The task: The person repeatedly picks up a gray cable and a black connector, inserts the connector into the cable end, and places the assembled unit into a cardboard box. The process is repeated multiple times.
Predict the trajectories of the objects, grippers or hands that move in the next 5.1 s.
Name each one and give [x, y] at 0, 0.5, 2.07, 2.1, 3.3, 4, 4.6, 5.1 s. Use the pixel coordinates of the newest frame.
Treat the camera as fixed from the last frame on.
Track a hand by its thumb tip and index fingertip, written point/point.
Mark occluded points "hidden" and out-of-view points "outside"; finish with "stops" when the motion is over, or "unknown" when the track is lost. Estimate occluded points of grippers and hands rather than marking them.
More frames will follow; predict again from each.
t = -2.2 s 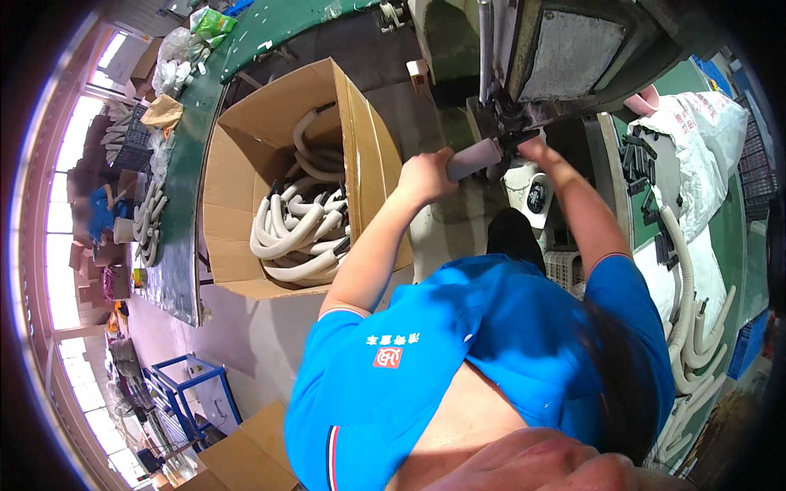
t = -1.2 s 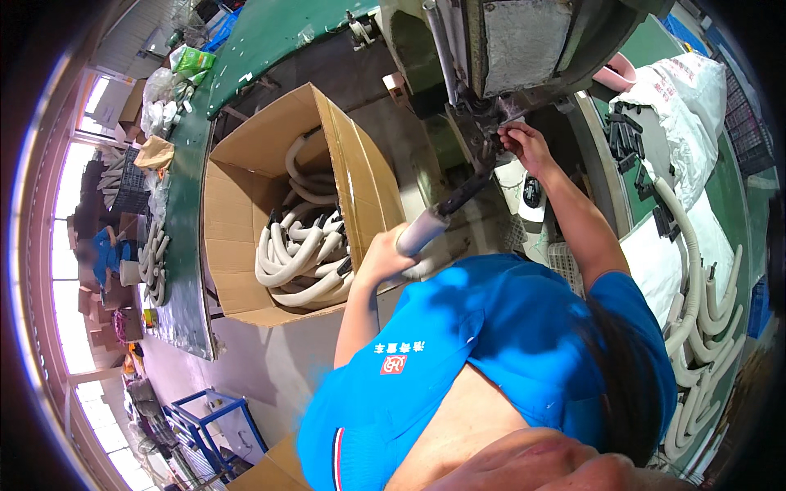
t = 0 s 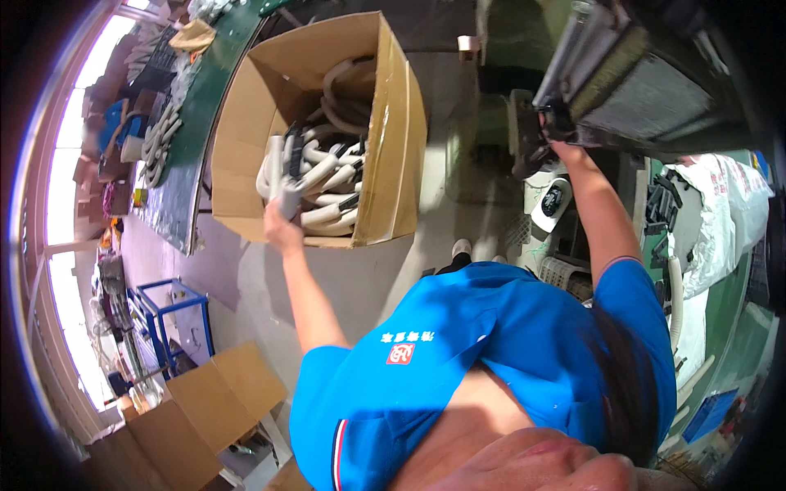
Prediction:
gray curved padded tube: [286, 196] [294, 188] [311, 219] [311, 219] hidden hidden hidden hidden
gray curved padded tube: [675, 301] [675, 301] [672, 344] [664, 356] [609, 220] [534, 244] [499, 250] [495, 157]
black plastic connector: hidden hidden hidden hidden hidden [627, 261] [582, 259] [549, 141]
left hand: [297, 209]/[281, 198] [301, 192]/[296, 181] [418, 218]/[406, 182] [418, 218]/[408, 183] [587, 274]/[599, 256] [532, 266]/[538, 239] [494, 266]/[501, 244] [488, 183]/[481, 157]
right hand: [549, 123]/[547, 109] [549, 148]/[546, 139] [659, 243]/[674, 232] [664, 265]/[680, 259] [630, 270]/[632, 270] [644, 255]/[626, 245] [598, 240]/[581, 244] [559, 121]/[559, 118]

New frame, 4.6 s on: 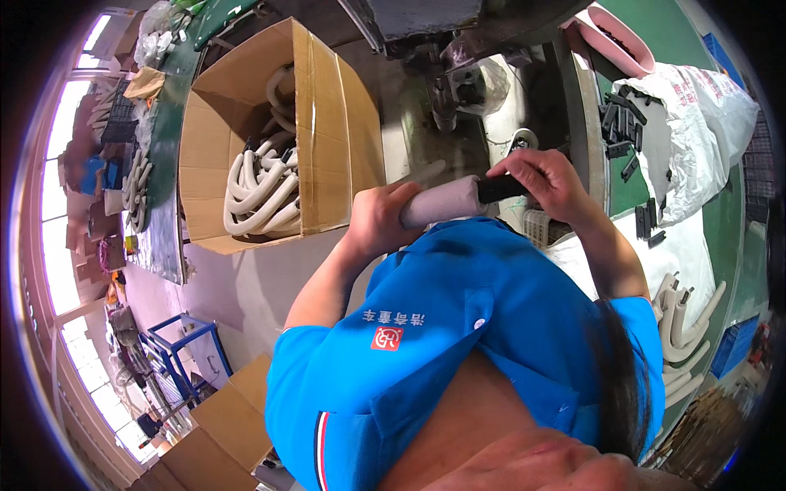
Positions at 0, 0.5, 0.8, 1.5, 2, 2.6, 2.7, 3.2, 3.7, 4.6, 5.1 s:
gray curved padded tube: [430, 205] [405, 116] [408, 115] [411, 111] [415, 103] [367, 177] [371, 177] [386, 178] [403, 211] [483, 224] [532, 201]
black plastic connector: [501, 188] [463, 85] [461, 88] [466, 83] [466, 75] [411, 136] [416, 134] [433, 137] [487, 220] [633, 125] hidden
left hand: [421, 221]/[421, 197] [402, 142]/[391, 120] [402, 143]/[394, 120] [401, 137]/[397, 120] [405, 136]/[400, 113] [364, 200]/[360, 181] [369, 203]/[365, 184] [383, 202]/[373, 183] [410, 225]/[406, 200] [366, 175]/[367, 166] [558, 222]/[574, 137]
right hand: [511, 162]/[499, 174] [465, 62]/[468, 59] [464, 80]/[464, 65] [481, 106]/[484, 101] [478, 99]/[479, 94] [468, 80]/[466, 82] [458, 82]/[458, 86] [483, 85]/[477, 79] [488, 192]/[491, 213] [538, 227]/[521, 199] [469, 255]/[475, 237]

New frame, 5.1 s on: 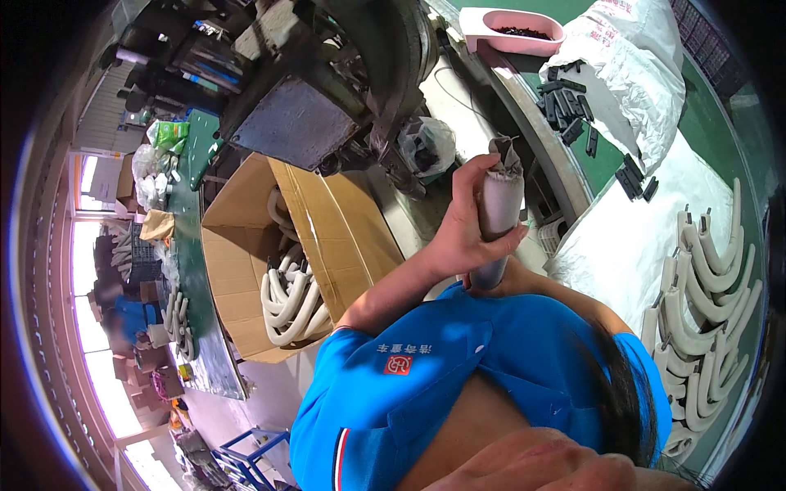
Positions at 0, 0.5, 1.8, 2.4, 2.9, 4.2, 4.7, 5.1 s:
gray curved padded tube: [495, 227] [501, 232] [451, 220] [429, 245] [422, 252] [376, 199] [380, 192] [386, 192]
black plastic connector: hidden hidden hidden [566, 143] [477, 205] [417, 161] [413, 150] [417, 156]
left hand: [517, 234]/[489, 158] [521, 252]/[492, 193] [463, 235]/[449, 218] [441, 261]/[430, 234] [427, 268]/[417, 241] [377, 217]/[373, 196] [380, 209]/[377, 194] [386, 209]/[380, 194]
right hand: [470, 296]/[469, 278] [509, 241]/[522, 178] [545, 185]/[551, 166] [565, 153]/[565, 153] [487, 190]/[474, 196] [407, 137]/[408, 122] [435, 144]/[438, 142] [442, 142]/[445, 140]

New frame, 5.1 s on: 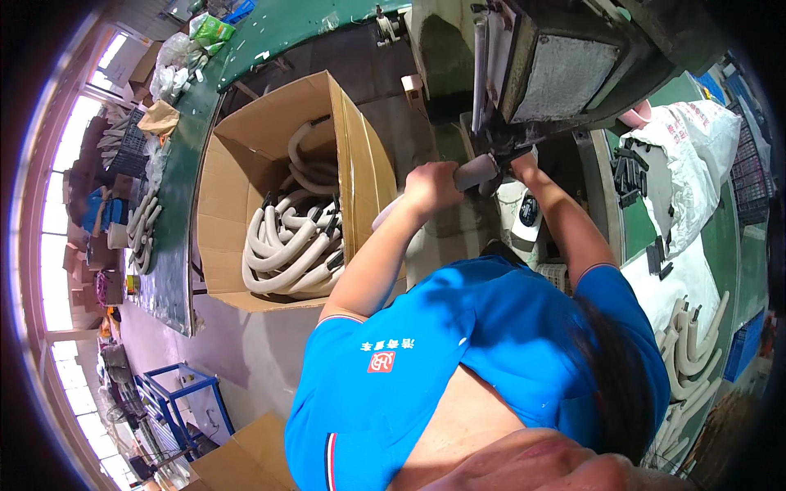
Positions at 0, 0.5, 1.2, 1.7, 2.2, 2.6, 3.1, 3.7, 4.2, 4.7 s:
gray curved padded tube: [467, 176] [446, 203] [270, 253] [298, 259] hidden hidden hidden hidden hidden hidden
gray curved padded tube: hidden hidden hidden [641, 371] [650, 280] [531, 247] [462, 214] [453, 236] [478, 239] [469, 241]
black plastic connector: [511, 156] [517, 188] [264, 208] hidden hidden hidden hidden hidden hidden hidden
black plastic connector: hidden hidden hidden hidden hidden hidden hidden [645, 236] [571, 208] [535, 213]
left hand: [459, 192]/[454, 175] [436, 220]/[444, 190] [270, 262]/[251, 247] [392, 222]/[394, 201] [624, 289]/[639, 261] [523, 263]/[541, 220] [462, 234]/[449, 212] [455, 256]/[445, 230] [470, 256]/[465, 232] [458, 256]/[456, 234]
right hand: [504, 151]/[506, 151] [508, 146]/[502, 146] [566, 191]/[566, 183] [650, 369]/[659, 365] [683, 298]/[686, 272] [640, 259]/[647, 260] [622, 201]/[625, 198] [637, 239]/[642, 235] [591, 198]/[578, 203] [549, 190]/[541, 206]

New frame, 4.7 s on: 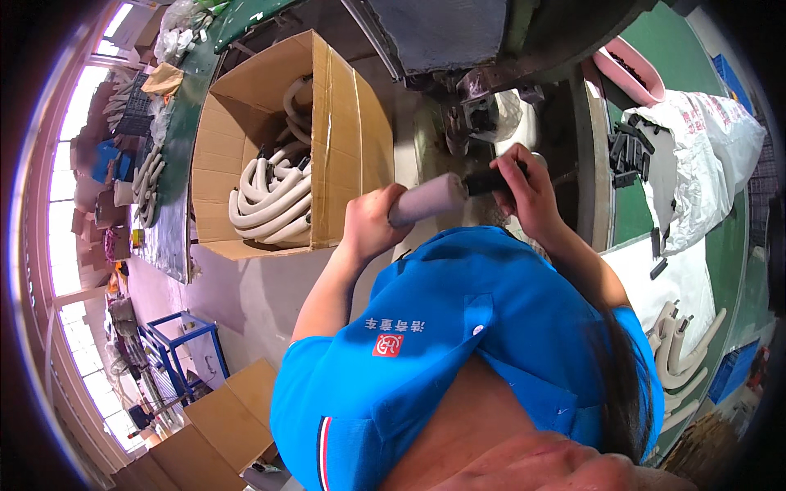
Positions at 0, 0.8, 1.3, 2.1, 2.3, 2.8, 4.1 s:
gray curved padded tube: [420, 203] [422, 136] [432, 132] [392, 162] [397, 177] [453, 247] [560, 245]
black plastic connector: [488, 180] [492, 125] [491, 116] [463, 142] [463, 162] [509, 266] hidden
left hand: [408, 217]/[406, 194] [408, 152]/[406, 134] [413, 152]/[413, 127] [382, 181]/[380, 166] [384, 198]/[382, 182] [439, 254]/[443, 231] [614, 247]/[612, 158]
right hand: [505, 157]/[498, 174] [497, 100]/[498, 108] [501, 107]/[501, 110] [471, 106]/[476, 105] [490, 100]/[488, 105] [517, 221]/[494, 245] [489, 290]/[498, 266]

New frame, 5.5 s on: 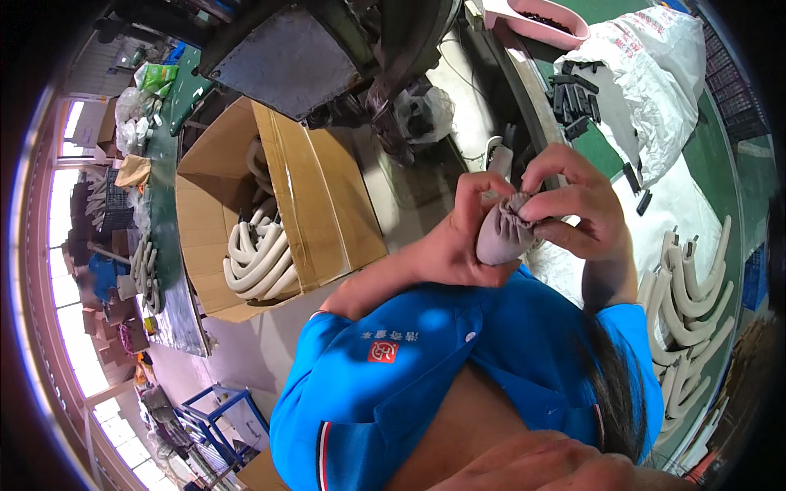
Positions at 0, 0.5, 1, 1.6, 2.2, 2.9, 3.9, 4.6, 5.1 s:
gray curved padded tube: [500, 236] [493, 236] [486, 267] [476, 275] [453, 275] [435, 227] [410, 253] [370, 194] [359, 161]
black plastic connector: [508, 133] [468, 139] [470, 156] [440, 184] hidden hidden hidden hidden hidden
black plastic connector: [631, 178] [631, 178] [631, 178] [631, 178] [631, 178] [617, 166] [446, 203] [396, 156] [401, 129]
left hand: [512, 259]/[503, 189] [485, 271]/[496, 216] [474, 280]/[478, 257] [467, 288]/[471, 268] [460, 288]/[466, 266] [448, 246]/[441, 214] [410, 262]/[410, 236] [367, 207]/[365, 181] [361, 175]/[359, 143]
right hand: [530, 230]/[529, 211] [531, 243]/[544, 217] [541, 236]/[545, 234] [524, 264]/[526, 256] [499, 267]/[520, 276] [613, 171]/[616, 166] [470, 177]/[460, 183] [409, 123]/[419, 134] [396, 102]/[397, 85]

